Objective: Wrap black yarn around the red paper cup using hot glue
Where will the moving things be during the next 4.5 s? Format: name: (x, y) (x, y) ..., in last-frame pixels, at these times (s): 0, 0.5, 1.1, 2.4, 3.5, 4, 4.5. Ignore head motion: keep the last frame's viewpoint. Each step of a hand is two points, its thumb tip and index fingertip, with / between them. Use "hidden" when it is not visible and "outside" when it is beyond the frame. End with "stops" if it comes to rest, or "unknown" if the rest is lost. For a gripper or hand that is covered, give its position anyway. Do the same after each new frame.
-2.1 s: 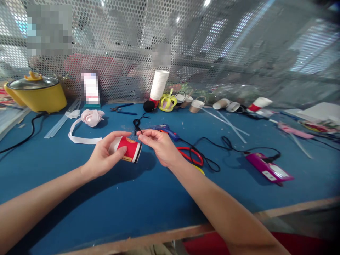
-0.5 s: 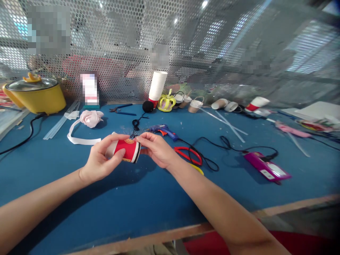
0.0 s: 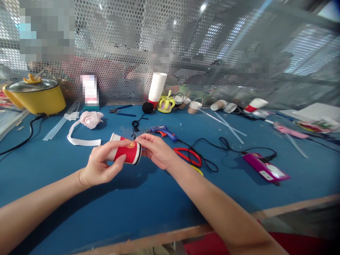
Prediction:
red paper cup: (126, 150) (127, 145) (119, 141) (126, 154) (121, 155) stops
blue hot glue gun: (164, 132) (164, 132) (164, 132) (164, 132) (170, 121) (160, 146) (158, 148)
black yarn strand: (134, 137) (138, 137) (135, 140) (131, 149) (128, 142) stops
left hand: (123, 157)/(131, 144) (128, 154)/(129, 134) (117, 128)/(119, 126) (128, 146)/(132, 145) (128, 144)/(126, 148) stops
right hand: (135, 138)/(138, 142) (137, 138)/(142, 144) (139, 146)/(137, 143) (139, 131)/(124, 134) (165, 130)/(166, 130) (155, 154)/(157, 157) (154, 155)/(157, 159)

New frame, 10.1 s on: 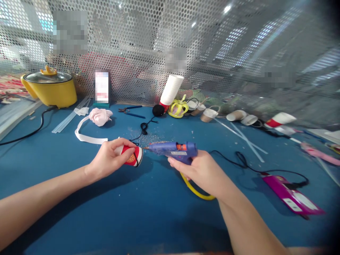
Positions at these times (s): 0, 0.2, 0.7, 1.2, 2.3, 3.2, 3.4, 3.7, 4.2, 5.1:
red paper cup: (131, 154) (131, 154) (131, 153) (130, 154) (130, 150) (134, 155) (136, 158) (137, 161) (137, 165) (138, 166)
blue hot glue gun: (174, 150) (176, 149) (175, 152) (176, 152) (184, 133) (182, 138) stops
black yarn strand: (134, 149) (135, 149) (134, 149) (134, 150) (134, 145) (137, 142) (139, 144) (142, 144) (144, 147) (143, 151)
left hand: (133, 149)/(134, 149) (132, 151)/(135, 150) (132, 151)/(136, 150) (133, 152)/(136, 151) (131, 147)/(134, 145) (132, 151)/(138, 151) (134, 158)/(141, 159) (135, 159)/(140, 161) (138, 158)/(140, 161) (138, 161)/(142, 163)
right hand: (169, 159)/(171, 164) (169, 158)/(169, 161) (170, 160)/(173, 168) (169, 162)/(173, 168) (178, 141)/(180, 146) (144, 129)/(136, 150) (140, 135)/(130, 144) (151, 126)/(150, 130) (155, 121)/(138, 133) (146, 149)/(145, 155)

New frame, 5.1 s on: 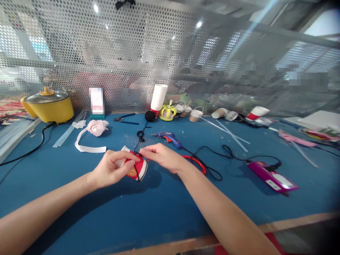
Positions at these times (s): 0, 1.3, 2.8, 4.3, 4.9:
red paper cup: (135, 166) (131, 162) (133, 163) (131, 161) (129, 156)
black yarn strand: (138, 153) (145, 152) (142, 150) (141, 150) (145, 149)
left hand: (134, 161)/(138, 163) (134, 155)/(136, 151) (132, 157)/(137, 154) (131, 153)/(134, 151) (129, 154)/(132, 147)
right hand: (140, 150)/(141, 156) (152, 132)/(154, 138) (139, 144)/(141, 147) (134, 148)/(137, 151) (146, 141)/(149, 151)

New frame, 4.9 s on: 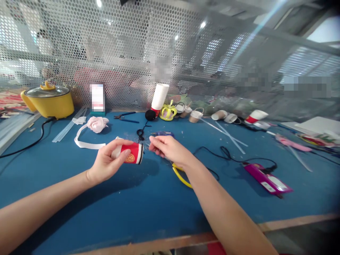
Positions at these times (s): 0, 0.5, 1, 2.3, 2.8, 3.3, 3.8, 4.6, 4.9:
red paper cup: (129, 152) (132, 156) (132, 159) (132, 162) (126, 155) stops
blue hot glue gun: (165, 135) (165, 135) (165, 135) (165, 135) (168, 136) (170, 127) (159, 146) (157, 154) (157, 156)
black yarn strand: (145, 147) (144, 148) (139, 145) (132, 155) (134, 146) stops
left hand: (129, 151)/(132, 144) (133, 150)/(135, 140) (133, 150)/(136, 148) (134, 152)/(137, 154) (130, 145)/(130, 147) stops
right hand: (146, 138)/(149, 149) (142, 149)/(147, 155) (137, 144)/(131, 149) (124, 132)/(122, 136) (174, 139)/(173, 141) (168, 137)/(169, 135) (157, 158)/(159, 159) (156, 163)/(159, 166) (156, 164)/(161, 167)

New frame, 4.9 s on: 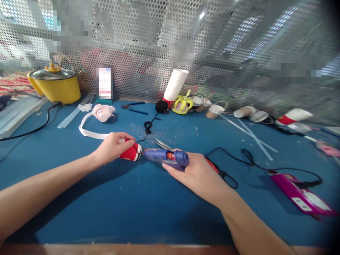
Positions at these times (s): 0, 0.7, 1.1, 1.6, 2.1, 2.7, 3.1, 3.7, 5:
blue hot glue gun: (168, 157) (169, 153) (169, 154) (168, 158) (169, 155) (168, 150) (169, 151) (165, 147) (169, 154)
right hand: (165, 163)/(170, 167) (165, 160)/(167, 163) (165, 161)/(167, 164) (166, 164)/(170, 169) (166, 163)/(168, 166) (165, 157)/(168, 162) (165, 158)/(169, 165) (163, 154)/(169, 162) (167, 160)/(165, 162)

